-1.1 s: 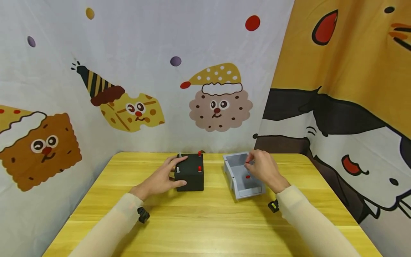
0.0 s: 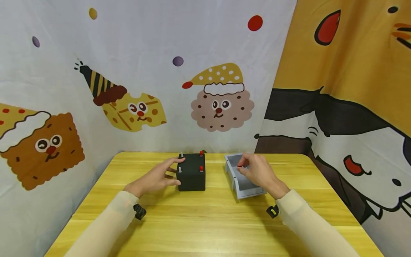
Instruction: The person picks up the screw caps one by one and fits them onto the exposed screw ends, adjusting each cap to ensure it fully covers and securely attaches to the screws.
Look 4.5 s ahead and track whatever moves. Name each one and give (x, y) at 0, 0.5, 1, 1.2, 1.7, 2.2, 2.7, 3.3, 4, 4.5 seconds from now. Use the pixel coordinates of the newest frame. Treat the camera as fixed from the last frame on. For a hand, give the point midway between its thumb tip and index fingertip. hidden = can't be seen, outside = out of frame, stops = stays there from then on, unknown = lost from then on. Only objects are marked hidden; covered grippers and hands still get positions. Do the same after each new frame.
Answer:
small red screw cap: (240, 168) (233, 168) (228, 166) (225, 165) (219, 164) (212, 163) (205, 163) (196, 163) (187, 164) (182, 165)
right hand: (240, 169) (232, 171) (227, 170) (224, 167) (217, 166) (210, 166) (203, 165) (195, 165) (186, 165) (181, 165)

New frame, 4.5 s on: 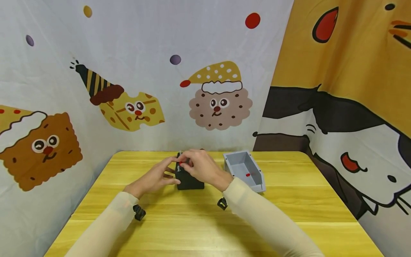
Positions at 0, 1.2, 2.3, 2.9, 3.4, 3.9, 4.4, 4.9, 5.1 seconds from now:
right hand: (179, 164) (178, 168) (178, 169) (182, 169) (190, 166) (204, 162) (214, 162) (227, 163) (233, 163)

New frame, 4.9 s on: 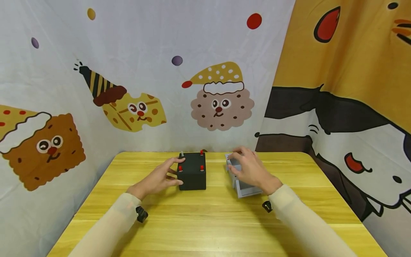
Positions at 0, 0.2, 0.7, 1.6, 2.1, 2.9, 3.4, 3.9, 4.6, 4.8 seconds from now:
right hand: (229, 163) (235, 163) (241, 166) (248, 171) (250, 175) (251, 176) (250, 172) (249, 167) stops

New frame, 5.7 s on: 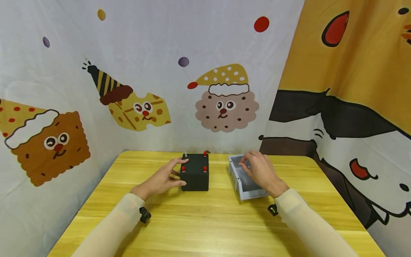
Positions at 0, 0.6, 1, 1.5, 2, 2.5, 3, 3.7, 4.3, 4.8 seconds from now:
small red screw cap: (241, 164) (233, 162) (224, 162) (213, 157) (204, 154) (193, 153) (188, 152) (185, 151) stops
right hand: (242, 165) (234, 163) (224, 163) (212, 158) (203, 154) (192, 153) (187, 152) (184, 150) stops

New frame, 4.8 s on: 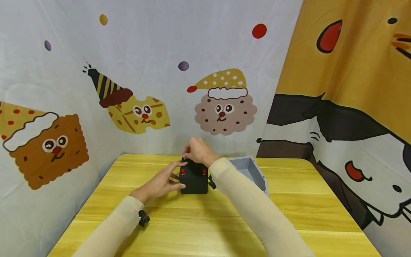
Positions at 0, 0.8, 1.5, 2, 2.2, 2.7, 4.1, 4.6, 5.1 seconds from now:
right hand: (184, 157) (184, 157) (186, 155) (187, 155) (187, 157) (189, 159) (213, 172) (229, 176) (245, 178)

